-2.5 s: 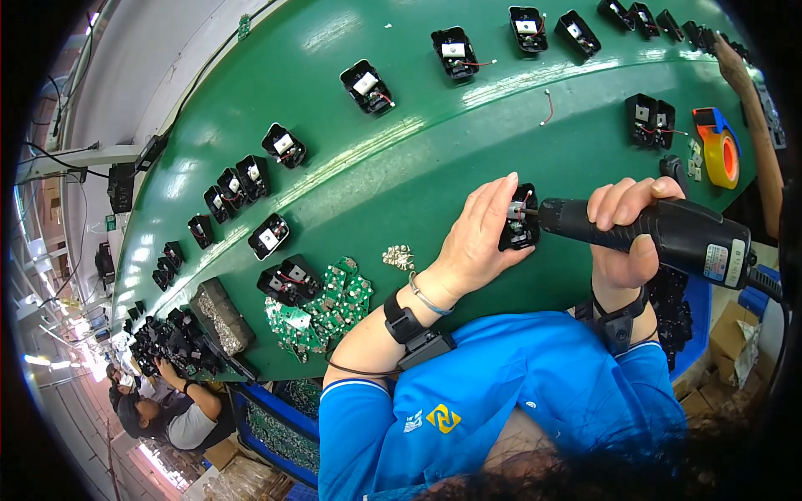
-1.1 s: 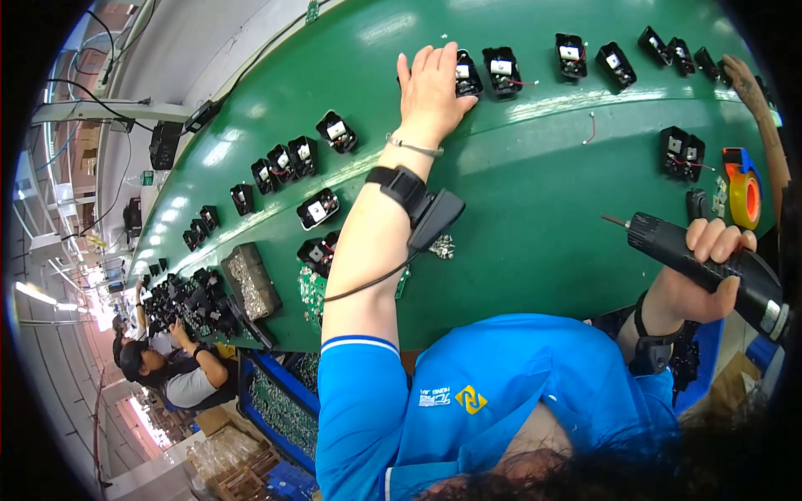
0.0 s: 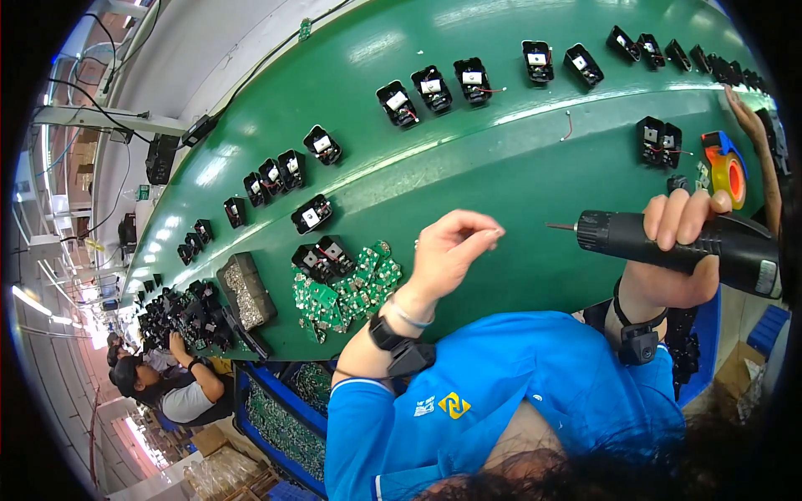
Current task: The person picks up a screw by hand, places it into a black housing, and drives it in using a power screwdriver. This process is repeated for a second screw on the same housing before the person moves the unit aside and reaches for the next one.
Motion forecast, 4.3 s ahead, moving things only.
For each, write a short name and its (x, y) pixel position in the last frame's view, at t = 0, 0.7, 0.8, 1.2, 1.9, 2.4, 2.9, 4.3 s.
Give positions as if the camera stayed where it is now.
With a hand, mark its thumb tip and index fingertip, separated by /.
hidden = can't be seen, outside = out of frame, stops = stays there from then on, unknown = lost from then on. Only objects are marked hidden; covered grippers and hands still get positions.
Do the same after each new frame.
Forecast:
black power screwdriver: (683, 244) (678, 237) (678, 236) (675, 232) (678, 230) (661, 90) (612, 46) (612, 61)
small silver screw: hidden hidden hidden (523, 222) (540, 223) (548, 78) hidden hidden
left hand: (487, 234)/(486, 227) (465, 221)/(465, 209) (474, 221)/(477, 214) (497, 218)/(512, 217) (528, 217)/(535, 220) (521, 104)/(505, 51) (536, 102)/(533, 58) (522, 100)/(515, 63)

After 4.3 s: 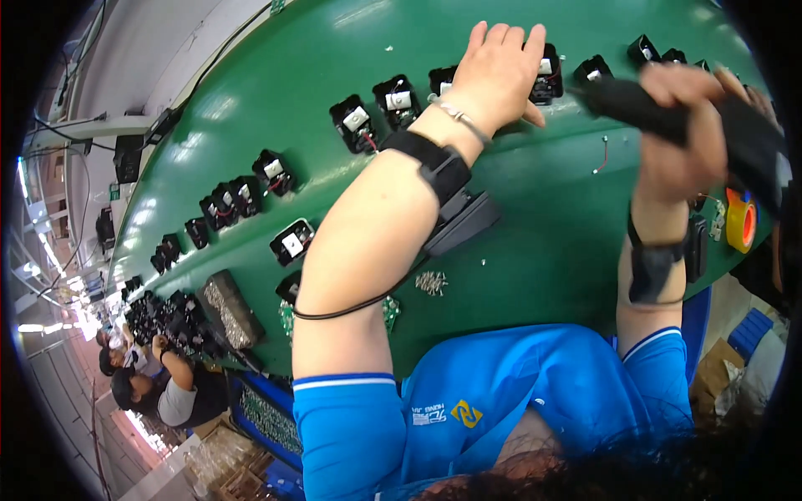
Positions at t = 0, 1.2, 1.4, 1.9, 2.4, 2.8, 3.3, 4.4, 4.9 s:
black power screwdriver: (687, 123) (732, 377) (734, 376) (737, 371) (744, 362) (747, 353) (730, 321) (709, 275) (704, 278)
black plastic housing: (678, 171) (678, 171) (678, 171) (678, 171) (678, 171) (684, 176) (594, 237) stops
small silver screw: hidden (651, 277) (657, 277) (654, 283) (709, 287) (710, 274) (661, 265) hidden hidden
left hand: (535, 109)/(532, 62) (648, 272)/(650, 277) (653, 274)/(654, 279) (651, 272)/(652, 277) (671, 216)/(699, 162) (668, 200)/(700, 148) (583, 263)/(607, 200) (581, 262)/(593, 191) (583, 260)/(601, 190)
right hand: (675, 99)/(691, 62) (727, 410)/(760, 364) (727, 412)/(759, 364) (731, 407)/(761, 357) (739, 393)/(765, 355) (744, 381)/(770, 345) (736, 357)/(763, 295) (698, 293)/(717, 232) (680, 299)/(706, 245)

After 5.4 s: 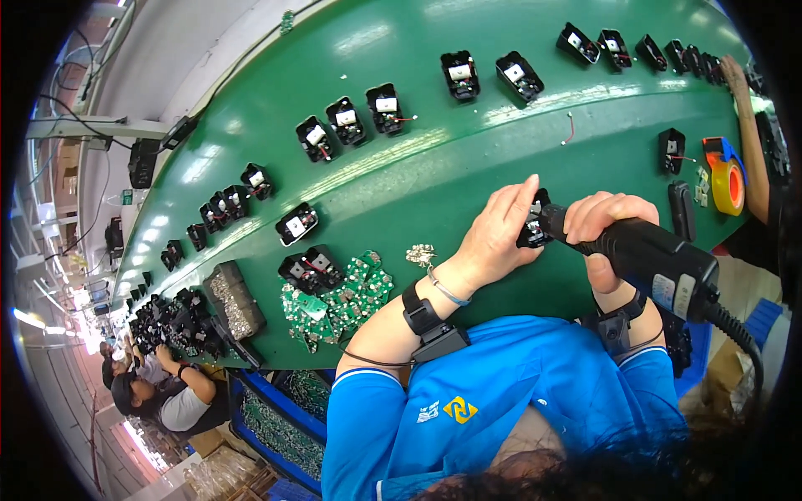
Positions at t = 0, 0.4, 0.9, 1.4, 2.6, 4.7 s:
black power screwdriver: (633, 248) (707, 255) (668, 241) (670, 265) (702, 231) (615, 52)
black plastic housing: (535, 219) (441, 89) (427, 81) stops
left hand: (531, 248)/(538, 178) (449, 120)/(427, 58) (443, 247)/(440, 231) (450, 247)/(451, 242) (534, 209)/(544, 210) (537, 108)/(519, 55)
right hand: (592, 268)/(615, 209) (726, 295)/(745, 226) (686, 264)/(694, 192) (675, 288)/(691, 211) (726, 274)/(739, 174) (576, 52)/(584, 16)

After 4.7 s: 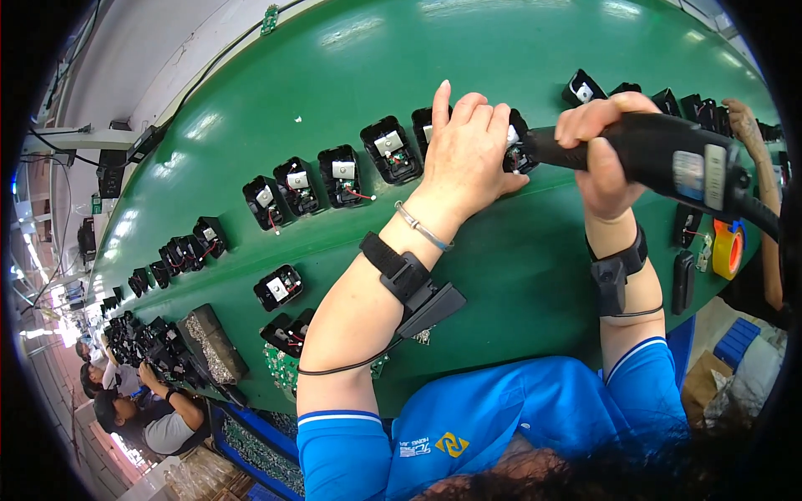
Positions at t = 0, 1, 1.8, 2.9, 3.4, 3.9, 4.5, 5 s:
black power screwdriver: (637, 153) (633, 144) (604, 112) (714, 315) hidden hidden (732, 304) (732, 316)
left hand: (519, 175)/(507, 111) (508, 183)/(504, 116) (501, 173)/(494, 112) (463, 309)/(460, 298) (483, 315)/(478, 306) (543, 326)/(545, 314) (576, 292)/(584, 282) (583, 279)/(588, 274)
right hand: (585, 143)/(607, 92) (595, 133)/(614, 73) (553, 103)/(569, 61) (744, 343)/(757, 288) unknown

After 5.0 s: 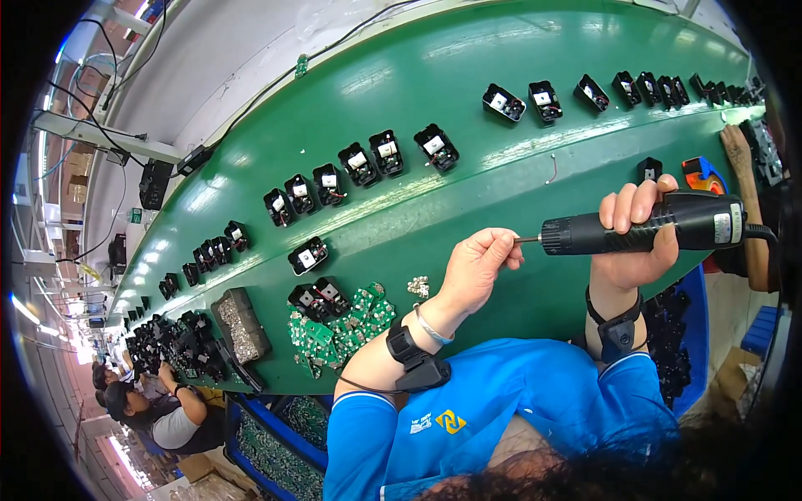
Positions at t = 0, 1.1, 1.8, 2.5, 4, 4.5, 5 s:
black power screwdriver: (643, 227) (627, 101) (581, 88) (573, 88) (664, 211) (675, 200) (677, 202)
black plastic housing: (504, 104) (512, 108) (501, 132) (502, 133) (480, 126) stops
small silver screw: (518, 240) (525, 113) hidden hidden hidden hidden hidden
small silver screw: hidden hidden hidden hidden hidden (532, 233) (550, 227)
left hand: (509, 239)/(518, 238) (523, 129)/(488, 71) (510, 161)/(486, 87) (510, 163)/(488, 88) (464, 269)/(459, 267) (521, 233)/(523, 223) (540, 225)/(551, 226)
right hand: (672, 233)/(662, 175) (645, 88)/(635, 62) (573, 79)/(573, 52) (556, 87)/(559, 58) (678, 202)/(666, 164) (706, 195)/(689, 146) (706, 204)/(693, 149)

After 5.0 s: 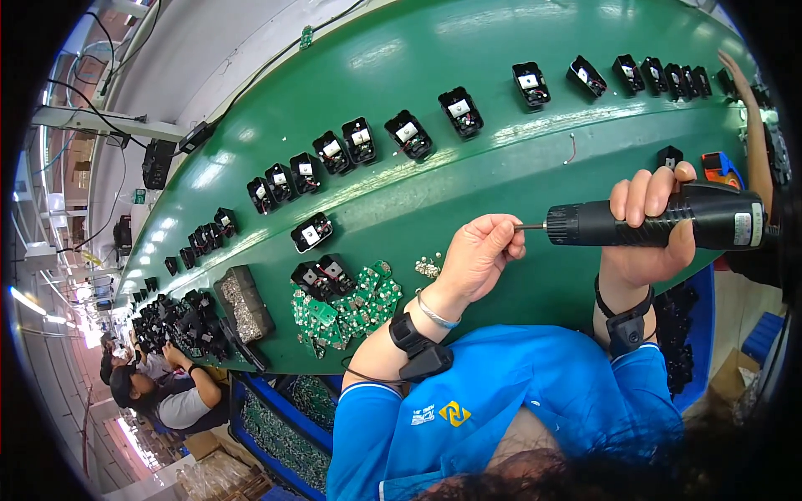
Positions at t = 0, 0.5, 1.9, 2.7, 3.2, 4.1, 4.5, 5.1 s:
black power screwdriver: (655, 220) (665, 167) (601, 68) (589, 69) (588, 65) (646, 197) (630, 226) (620, 259)
small silver screw: (518, 227) (537, 183) hidden hidden hidden hidden hidden hidden
left hand: (507, 224)/(520, 225) (527, 176)/(542, 190) (536, 115)/(523, 75) (533, 118)/(523, 79) (531, 119)/(521, 83) (469, 253)/(465, 249) (470, 244)/(480, 240) (477, 247)/(494, 249)
right hand: (690, 229)/(684, 160) (698, 173)/(683, 110) (594, 59)/(599, 26) (574, 65)/(581, 35) (568, 58)/(575, 32) (661, 192)/(648, 141) (691, 242)/(668, 145) (661, 299)/(660, 179)

